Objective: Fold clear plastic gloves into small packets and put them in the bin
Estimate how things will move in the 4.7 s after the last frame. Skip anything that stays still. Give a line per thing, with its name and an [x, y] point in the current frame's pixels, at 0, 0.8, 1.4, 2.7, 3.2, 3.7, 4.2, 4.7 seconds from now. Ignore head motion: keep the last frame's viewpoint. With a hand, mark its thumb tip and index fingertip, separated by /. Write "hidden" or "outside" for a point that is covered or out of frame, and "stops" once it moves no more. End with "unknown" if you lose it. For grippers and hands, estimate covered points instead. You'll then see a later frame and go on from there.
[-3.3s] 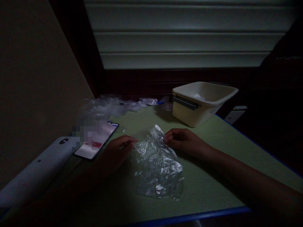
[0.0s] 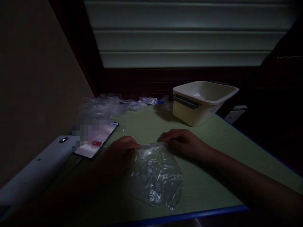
left hand: [133, 149]/[142, 151] [136, 166]/[145, 161] [142, 164]/[133, 166] [138, 154]/[142, 143] [136, 150]/[140, 149] [135, 154]/[138, 155] [136, 153]/[140, 159] [134, 156]/[138, 163]
right hand: [171, 143]/[160, 145] [166, 148]/[157, 144] [162, 154]/[166, 163] [168, 149]/[167, 151] [164, 151]/[162, 146] [167, 152]/[166, 153] [174, 152]/[167, 155] [171, 152]/[163, 157]

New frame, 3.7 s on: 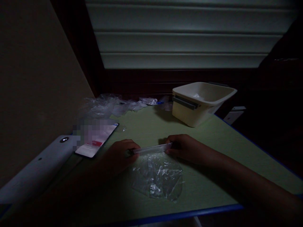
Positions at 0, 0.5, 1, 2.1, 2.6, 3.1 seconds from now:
clear plastic glove: [157, 172] [157, 173] [158, 172] [151, 171] [152, 171] [157, 171]
left hand: [136, 153]/[138, 154] [136, 153]/[140, 159] [134, 155]/[139, 162] [130, 173]/[137, 175] [130, 173]/[135, 177] [131, 174]/[134, 178]
right hand: [167, 151]/[166, 153] [174, 151]/[167, 155] [171, 152]/[164, 156] [158, 183]/[147, 171] [162, 185]/[156, 170] [175, 160]/[178, 167]

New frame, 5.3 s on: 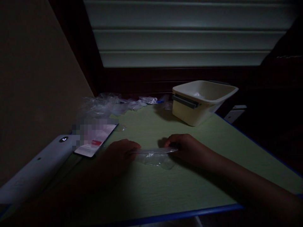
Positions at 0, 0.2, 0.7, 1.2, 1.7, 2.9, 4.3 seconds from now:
clear plastic glove: [154, 156] [154, 155] [152, 155] [149, 155] [151, 153] [154, 148] [149, 152]
left hand: [133, 152]/[139, 151] [130, 153]/[134, 158] [135, 154]/[137, 158] [136, 167]/[140, 164] [140, 169]/[143, 159] [146, 177]/[142, 167] [141, 158]/[144, 161]
right hand: [172, 151]/[164, 153] [173, 150]/[164, 151] [164, 147]/[154, 139] [152, 198]/[144, 156] [156, 170]/[156, 143] [161, 152]/[167, 133] [159, 157]/[151, 155]

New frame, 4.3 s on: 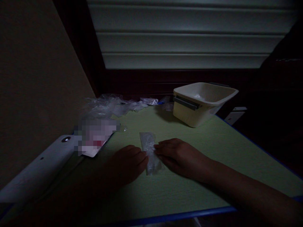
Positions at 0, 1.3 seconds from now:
right hand: [160, 158]/[153, 156] [159, 160]/[156, 164]

